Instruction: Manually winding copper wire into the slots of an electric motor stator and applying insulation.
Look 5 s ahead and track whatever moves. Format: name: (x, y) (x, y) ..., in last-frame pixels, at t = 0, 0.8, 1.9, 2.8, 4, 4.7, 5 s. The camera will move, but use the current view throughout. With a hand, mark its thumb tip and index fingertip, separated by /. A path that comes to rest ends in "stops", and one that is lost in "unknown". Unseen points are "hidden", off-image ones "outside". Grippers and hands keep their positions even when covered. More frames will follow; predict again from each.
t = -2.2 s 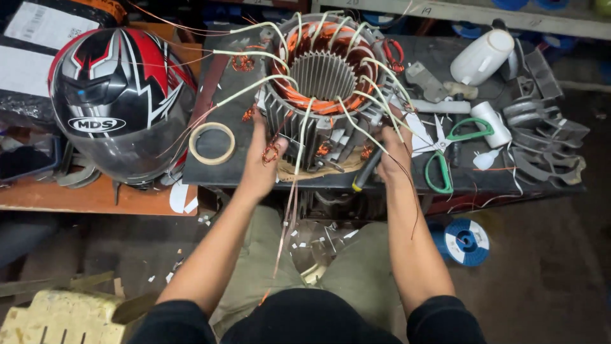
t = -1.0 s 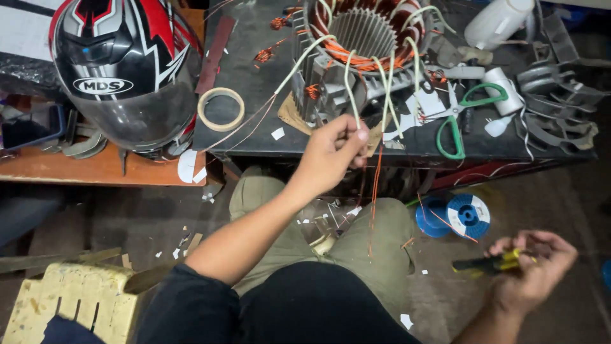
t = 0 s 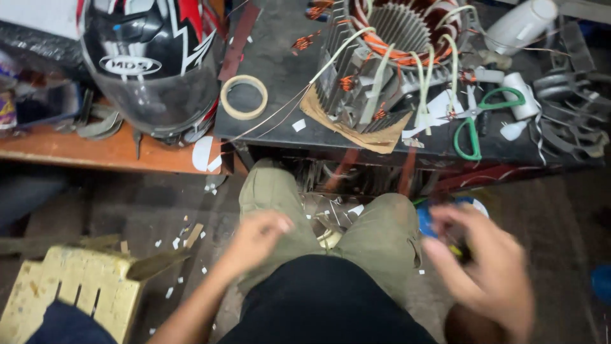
yellow and black utility knife: (458, 247) (506, 151) (496, 215) (363, 258) (387, 233) (474, 133) (478, 147)
copper lead wire with white sleeve: (359, 129) (359, 129) (359, 129) (370, 121) (351, 128) (368, 130) (366, 132)
left hand: (284, 225)/(289, 230) (410, 95)/(428, 79) (429, 84)/(458, 67) (363, 122)/(367, 127) (334, 163)/(336, 167) (334, 197)/(334, 195) (333, 199)/(335, 199)
right hand: (443, 243)/(449, 214) (472, 138)/(471, 133) (482, 188)/(481, 178) (347, 256)/(347, 252) (370, 216)/(369, 199) (381, 129)/(383, 125) (381, 144)/(387, 135)

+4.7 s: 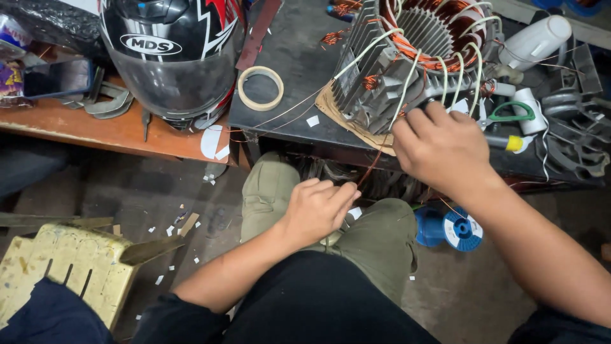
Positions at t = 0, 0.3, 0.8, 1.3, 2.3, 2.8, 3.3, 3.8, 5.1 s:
yellow and black utility knife: (496, 142) (500, 156) (490, 155) (470, 168) (483, 150) (450, 199) (460, 183) (457, 162) (406, 200)
copper lead wire with white sleeve: (388, 132) (385, 133) (383, 138) (381, 136) (377, 130) (378, 138) (371, 134) stops
left hand: (351, 195)/(351, 193) (350, 198)/(351, 197) (351, 201)/(353, 198) (337, 213)/(343, 210) (334, 241)/(335, 247) (337, 232)/(328, 226) (338, 241)/(334, 230) (306, 211)/(312, 223) (303, 214)/(309, 221)
right hand: (403, 131)/(406, 127) (403, 146)/(409, 138) (394, 151)/(397, 147) (377, 170)/(385, 172) (399, 138)/(400, 141) (379, 185)/(376, 179) (384, 161)/(384, 162) (371, 161)/(379, 163) (341, 195)/(346, 193)

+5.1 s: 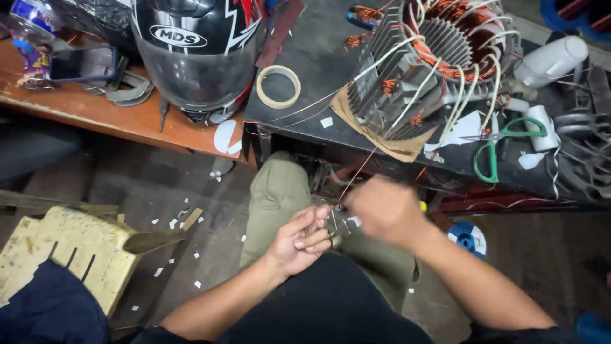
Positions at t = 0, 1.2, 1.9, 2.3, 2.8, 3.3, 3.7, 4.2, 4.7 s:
yellow and black utility knife: (418, 205) (461, 218) (455, 194) (478, 169) (474, 169) (466, 174) (377, 207) (413, 223) (470, 200)
copper lead wire with white sleeve: (384, 138) (396, 137) (394, 135) (387, 136) (387, 132) (386, 137) (399, 136) (404, 135) (398, 135)
left hand: (314, 212)/(319, 219) (356, 206)/(344, 218) (350, 218)/(330, 234) (347, 220)/(328, 237) (342, 218)/(325, 235) (343, 219)/(328, 234) (357, 227)/(358, 236) (324, 151)/(313, 160) (358, 214)/(341, 227)
right hand: (354, 196)/(358, 195) (378, 204)/(381, 198) (377, 191)/(382, 192) (390, 151)/(398, 153) (389, 157)/(394, 161) (381, 163)/(389, 169) (388, 172)/(379, 181) (408, 193)/(401, 205) (387, 184)/(388, 178)

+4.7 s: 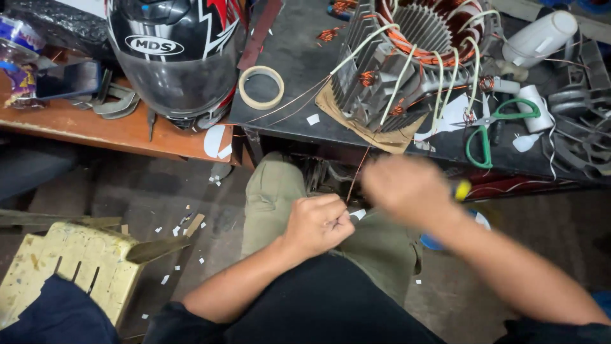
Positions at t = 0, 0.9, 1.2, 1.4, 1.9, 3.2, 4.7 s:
yellow and black utility knife: (454, 190) (459, 162) (448, 175) (461, 156) (465, 152) (441, 207) (454, 170)
left hand: (345, 211)/(328, 226) (339, 210)/(319, 230) (338, 214)/(321, 233) (336, 213)/(318, 234) (333, 215)/(317, 233) (344, 207)/(326, 220) (337, 213)/(318, 231)
right hand: (370, 179)/(371, 173) (373, 150)/(381, 152) (371, 160)/(373, 159) (376, 150)/(380, 149) (374, 149)/(382, 147) (364, 198)/(364, 191) (379, 149)/(383, 151)

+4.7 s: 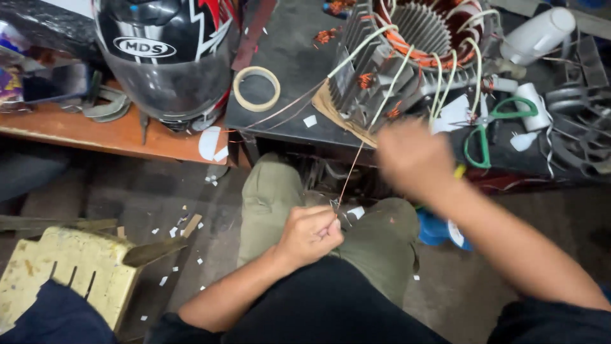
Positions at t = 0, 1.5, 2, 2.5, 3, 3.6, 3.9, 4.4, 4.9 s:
yellow and black utility knife: (456, 172) (393, 187) (406, 203) (417, 184) (467, 193) (482, 150) (462, 154) (444, 167) (438, 190)
copper lead wire with white sleeve: (369, 130) (382, 132) (392, 128) (394, 130) (385, 132) (382, 133) (374, 131) (366, 128) (372, 130)
left hand: (337, 215)/(318, 233) (351, 233)/(331, 243) (292, 113)/(286, 121) (362, 237)/(348, 236) (361, 236)/(357, 244) (349, 235)/(347, 242) (322, 219)/(329, 230) (306, 208)/(307, 219) (313, 211)/(314, 223)
right hand: (380, 150)/(383, 152) (390, 154)/(386, 166) (393, 174)/(390, 187) (409, 175)/(405, 177) (384, 193)/(376, 185) (394, 152)/(391, 165) (395, 143)/(392, 148) (368, 154)/(373, 160) (362, 177)/(363, 174)

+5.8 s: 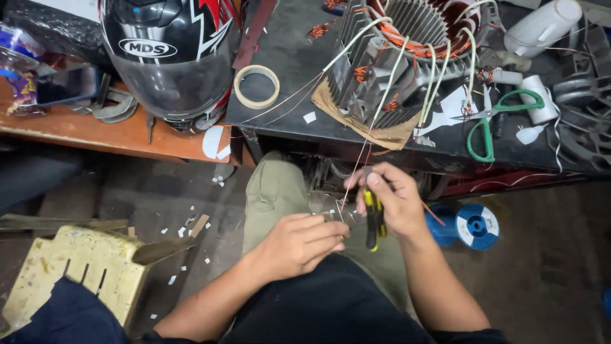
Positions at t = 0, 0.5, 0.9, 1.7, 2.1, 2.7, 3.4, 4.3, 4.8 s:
yellow and black utility knife: (372, 212) (389, 209) (385, 198) (399, 200) (441, 191) (439, 167) (445, 163) (384, 185) (389, 189)
copper lead wire with white sleeve: (370, 130) (391, 122) (391, 130) (370, 117) (367, 124) (365, 125) (364, 126) (373, 129) (371, 118)
left hand: (347, 245)/(341, 242) (295, 133)/(315, 124) (338, 177)/(354, 204) (317, 85)/(331, 68) (332, 170)/(331, 198) (343, 190)/(334, 201) (332, 211)/(320, 221) (343, 219)/(329, 237) (301, 129)/(298, 115)
right hand: (371, 173)/(360, 180) (387, 183)/(377, 194) (378, 183)/(371, 189) (392, 186)/(387, 190) (419, 179)/(415, 186) (363, 159)/(370, 158) (368, 149)/(373, 148) (379, 154)/(373, 163) (376, 177)/(372, 189)

